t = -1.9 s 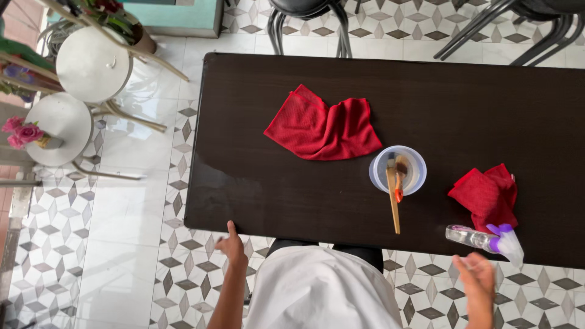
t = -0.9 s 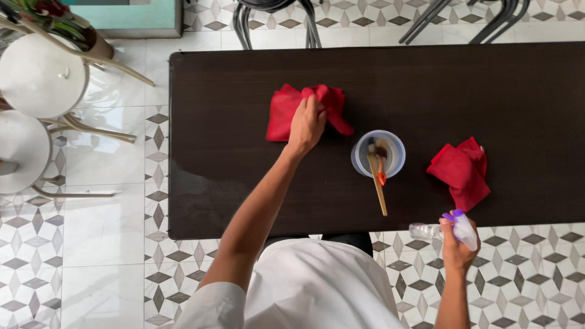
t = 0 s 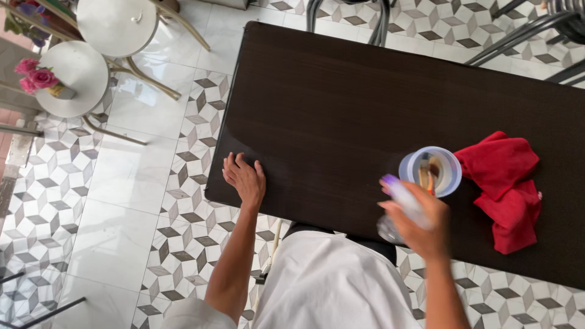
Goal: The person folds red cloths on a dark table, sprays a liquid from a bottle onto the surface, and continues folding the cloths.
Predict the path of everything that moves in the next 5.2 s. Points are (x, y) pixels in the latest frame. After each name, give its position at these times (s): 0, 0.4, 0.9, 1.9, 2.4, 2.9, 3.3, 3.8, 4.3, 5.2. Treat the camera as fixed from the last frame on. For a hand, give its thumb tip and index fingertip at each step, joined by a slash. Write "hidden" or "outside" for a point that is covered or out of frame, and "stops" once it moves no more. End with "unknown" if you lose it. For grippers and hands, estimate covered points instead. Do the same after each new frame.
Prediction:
clear spray bottle with purple nozzle: (400, 210) (324, 165) (311, 168) (330, 174) (340, 175) (333, 178) (337, 177) (339, 168) (340, 170) (290, 156)
left hand: (257, 162)/(241, 153) (260, 165)/(245, 156) (260, 164)/(246, 155) (261, 164)/(246, 155) (261, 164)/(246, 155) (314, 181)/(299, 153) (345, 185)/(333, 156) (353, 165)/(340, 154) (354, 167)/(338, 154) (306, 131)/(299, 136)
right hand: (391, 204)/(390, 186) (310, 153)/(310, 149) (293, 159)/(298, 148) (318, 166)/(324, 160) (327, 169)/(347, 163) (320, 178)/(328, 169) (325, 178)/(332, 174) (330, 176)/(343, 171) (328, 180)/(347, 173) (375, 211)/(383, 203)

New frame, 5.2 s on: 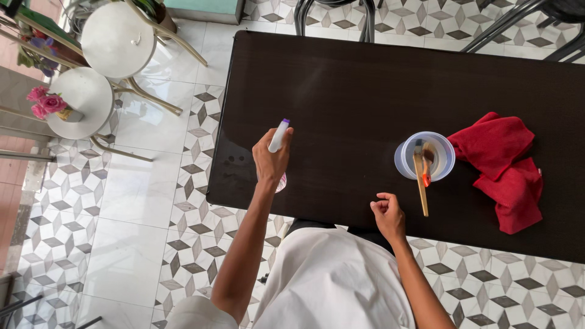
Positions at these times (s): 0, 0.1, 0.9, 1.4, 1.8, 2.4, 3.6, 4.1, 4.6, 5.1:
clear spray bottle with purple nozzle: (279, 154) (278, 154) (304, 151) (316, 149) (331, 154) (321, 163) (385, 182) (380, 179) (365, 178) (349, 176)
left hand: (290, 127)/(286, 133) (290, 127)/(284, 137) (327, 134)/(317, 126) (346, 133)/(327, 142) (355, 132)/(344, 130) (339, 147)/(329, 144) (365, 182)/(356, 176) (284, 187)/(258, 166) (292, 192)/(261, 170) (294, 193)/(264, 170)
right hand: (371, 202)/(379, 194) (372, 203)/(380, 196) (379, 199)/(384, 200) (378, 199)/(384, 199) (373, 188)/(376, 187) (329, 165)/(329, 154) (382, 165)/(389, 157) (375, 166)/(381, 150) (356, 167)/(358, 163) (342, 174)/(341, 155)

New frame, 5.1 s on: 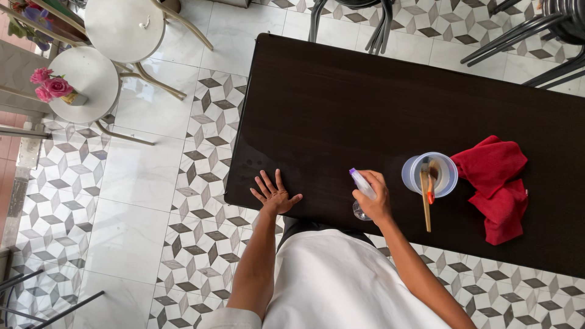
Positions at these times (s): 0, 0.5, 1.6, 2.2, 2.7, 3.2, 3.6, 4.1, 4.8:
clear spray bottle with purple nozzle: (363, 194) (332, 186) (325, 164) (323, 158) (317, 151) (319, 154) (328, 157) (356, 168) (350, 168)
left hand: (303, 196)/(274, 171) (304, 199)/(279, 172) (317, 150)/(320, 143) (319, 145)/(323, 145) (312, 143)/(314, 138) (315, 143)/(317, 139) (317, 134)/(310, 129) (285, 153)/(281, 154) (272, 164)/(268, 163)
right hand: (356, 191)/(357, 173) (326, 184)/(324, 172) (320, 156)/(332, 143) (313, 134)/(323, 141) (308, 131)/(318, 136) (314, 132)/(322, 139) (325, 139)/(329, 130) (352, 159)/(350, 157) (347, 164)/(347, 152)

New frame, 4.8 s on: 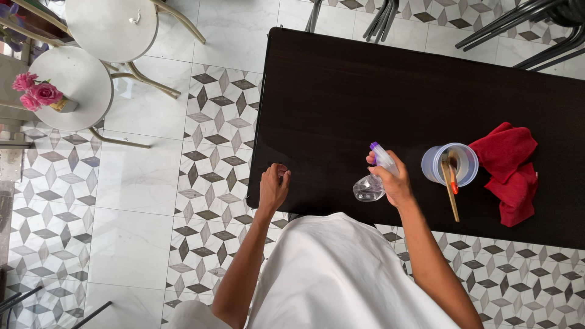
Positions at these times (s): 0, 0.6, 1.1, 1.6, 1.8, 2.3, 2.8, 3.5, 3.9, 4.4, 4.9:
clear spray bottle with purple nozzle: (377, 173) (370, 180) (370, 184) (376, 179) (375, 182) (368, 184) (368, 183) (361, 182) (371, 184) (364, 186) (364, 180)
left hand: (289, 170)/(284, 169) (339, 167)/(340, 159) (362, 155)/(359, 164) (322, 138)/(325, 157) (323, 147)/(323, 163) (356, 154)/(363, 161) (354, 153)/(348, 169) (340, 157)/(347, 166) (304, 164)/(309, 171) (358, 182)/(361, 175) (357, 164)/(362, 156)
right hand: (373, 169)/(372, 157) (361, 174)/(368, 164) (361, 179)/(366, 165) (369, 170)/(368, 161) (368, 174)/(367, 168) (362, 176)/(360, 170) (356, 173)/(357, 173) (355, 178)/(355, 167) (363, 178)/(365, 174) (358, 169)/(368, 167) (366, 159)/(370, 164)

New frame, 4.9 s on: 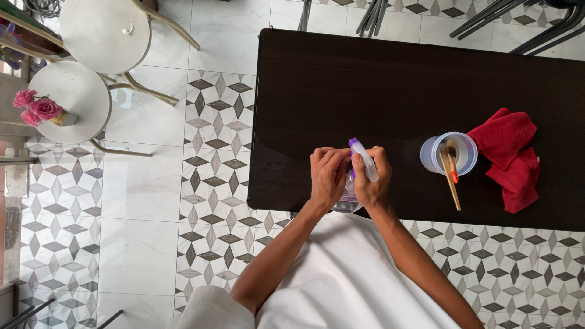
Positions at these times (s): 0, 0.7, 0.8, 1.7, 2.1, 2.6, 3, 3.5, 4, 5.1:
clear spray bottle with purple nozzle: (356, 176) (357, 177) (354, 176) (370, 173) (375, 170) (373, 172) (378, 175) (400, 186) (420, 186) (437, 187)
left hand: (348, 160)/(352, 152) (351, 161)/(355, 155) (347, 157)/(348, 151) (317, 149)/(313, 150) (282, 175)/(278, 176) (284, 183)/(277, 184) (284, 181)/(277, 183) (279, 180)/(273, 180) (326, 196)/(321, 196) (309, 212)/(304, 213)
right hand: (356, 154)/(361, 160) (354, 155)/(361, 161) (353, 152)/(359, 160) (365, 164)/(364, 160) (371, 167)/(371, 151) (371, 171)/(371, 152) (372, 176)/(371, 158) (394, 184)/(399, 169) (414, 184)/(414, 172) (430, 185)/(427, 168)

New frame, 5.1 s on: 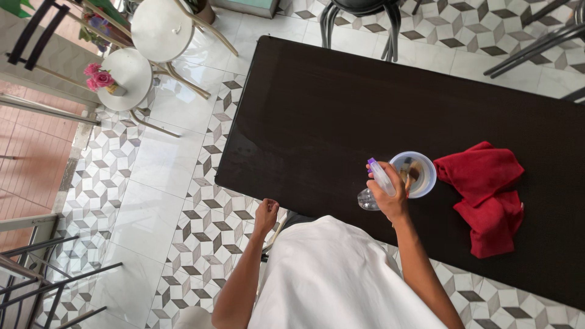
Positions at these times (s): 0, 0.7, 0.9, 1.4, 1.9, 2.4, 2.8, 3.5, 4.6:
clear spray bottle with purple nozzle: (376, 186) (369, 187) (364, 184) (371, 194) (369, 193) (370, 194) (365, 189) (366, 191) (368, 202)
left hand: (278, 201)/(275, 202) (270, 190)/(268, 190) (267, 184)/(265, 185) (264, 176)/(263, 176) stops
right hand: (369, 182)/(370, 166) (364, 180)/(365, 170) (358, 177)/(363, 161) (364, 186)/(370, 173) (363, 186)/(369, 174) (363, 186)/(368, 179) (360, 185)/(366, 167) (360, 185)/(372, 170) (366, 190)/(372, 181)

